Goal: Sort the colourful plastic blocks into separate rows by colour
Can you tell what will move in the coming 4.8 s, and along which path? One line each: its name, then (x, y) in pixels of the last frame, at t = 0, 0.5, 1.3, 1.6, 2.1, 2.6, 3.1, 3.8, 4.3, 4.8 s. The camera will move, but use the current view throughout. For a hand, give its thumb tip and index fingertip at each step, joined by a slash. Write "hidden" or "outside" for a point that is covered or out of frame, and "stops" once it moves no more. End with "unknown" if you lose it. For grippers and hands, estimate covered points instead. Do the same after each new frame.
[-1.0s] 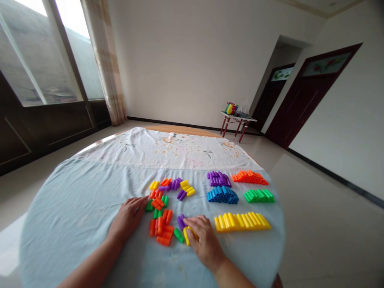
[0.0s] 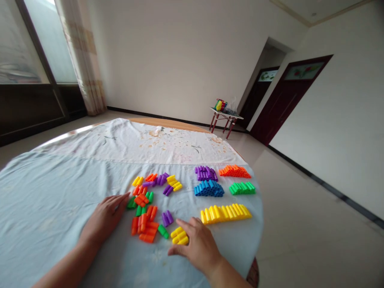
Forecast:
yellow plastic blocks: (179, 236) (180, 242) (228, 204) (229, 210) (226, 213) hidden hidden hidden hidden hidden
purple plastic block: (167, 218) (167, 218) (167, 218) (167, 218) (167, 218) (167, 218) (167, 218) (169, 226) (175, 218) (200, 173)
right hand: (168, 255)/(176, 220) (174, 262)/(175, 225) (232, 209)/(221, 192) (232, 216)/(219, 200) (223, 214)/(213, 203) (175, 241)/(165, 228) (176, 201)/(169, 191) (166, 230)/(161, 214) (179, 226)/(167, 210) (202, 178)/(196, 166)

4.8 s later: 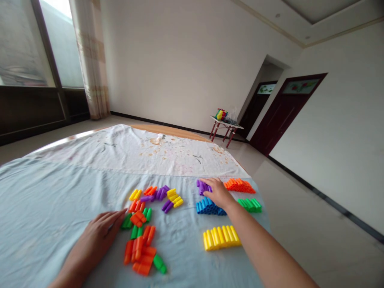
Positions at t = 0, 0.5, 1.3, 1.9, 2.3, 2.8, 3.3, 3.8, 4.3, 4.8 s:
purple plastic block: (167, 206) (167, 206) (167, 206) (166, 213) (168, 212) (167, 217) (165, 221) stops
purple plastic block: (147, 198) (147, 198) (147, 198) (147, 198) (147, 198) (148, 198) (158, 211) (156, 206) (209, 177) (215, 186)
right hand: (206, 193)/(200, 179) (207, 193)/(199, 181) (179, 200)/(170, 191) (165, 219)/(162, 210) (160, 215)/(160, 204) (150, 198)/(148, 196) (160, 205)/(157, 201) (152, 212)/(153, 202) (209, 182)/(205, 168) (220, 193)/(212, 181)

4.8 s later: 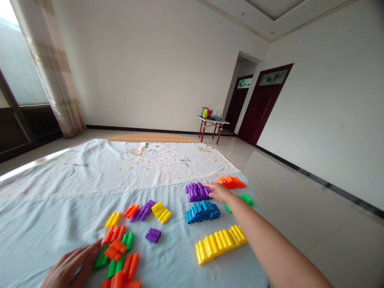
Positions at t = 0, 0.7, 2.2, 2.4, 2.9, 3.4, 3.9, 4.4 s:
purple plastic block: (143, 212) (143, 212) hidden hidden (143, 212) (165, 234) (166, 229) (174, 211)
right hand: (211, 196)/(202, 185) (210, 191)/(200, 184) (135, 227)/(127, 224) (134, 222)/(126, 223) (137, 218)/(136, 211) (162, 231)/(161, 221) (163, 237)/(155, 224) (177, 218)/(167, 202)

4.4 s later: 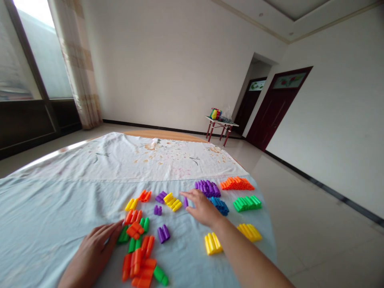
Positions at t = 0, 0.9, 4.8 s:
purple plastic block: (164, 234) (164, 234) (203, 182)
purple plastic block: (186, 202) (205, 188) hidden
left hand: (121, 233)/(125, 224) (121, 233)/(125, 225) (106, 227)/(114, 219)
right hand: (188, 208)/(180, 193) (212, 193)/(201, 182) (208, 184)/(201, 174)

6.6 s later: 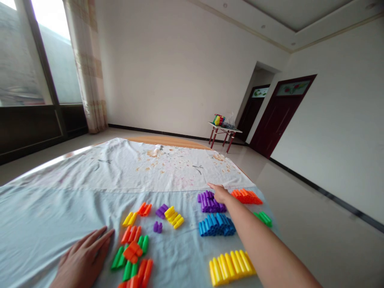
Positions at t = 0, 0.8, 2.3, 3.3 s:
orange plastic blocks: hidden outside outside (154, 264)
left hand: (106, 243)/(114, 233) (108, 242)/(114, 232) (104, 262)/(110, 254) (101, 262)/(109, 251)
right hand: (216, 197)/(208, 184) (217, 188)/(206, 176) (181, 266)/(167, 256) (153, 282)/(149, 269)

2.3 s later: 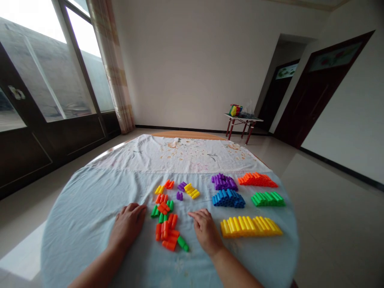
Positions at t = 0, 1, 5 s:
orange plastic blocks: (162, 231) (178, 219) (259, 174)
right hand: (197, 220)/(186, 213) (177, 224)/(173, 216) (260, 182)/(252, 174)

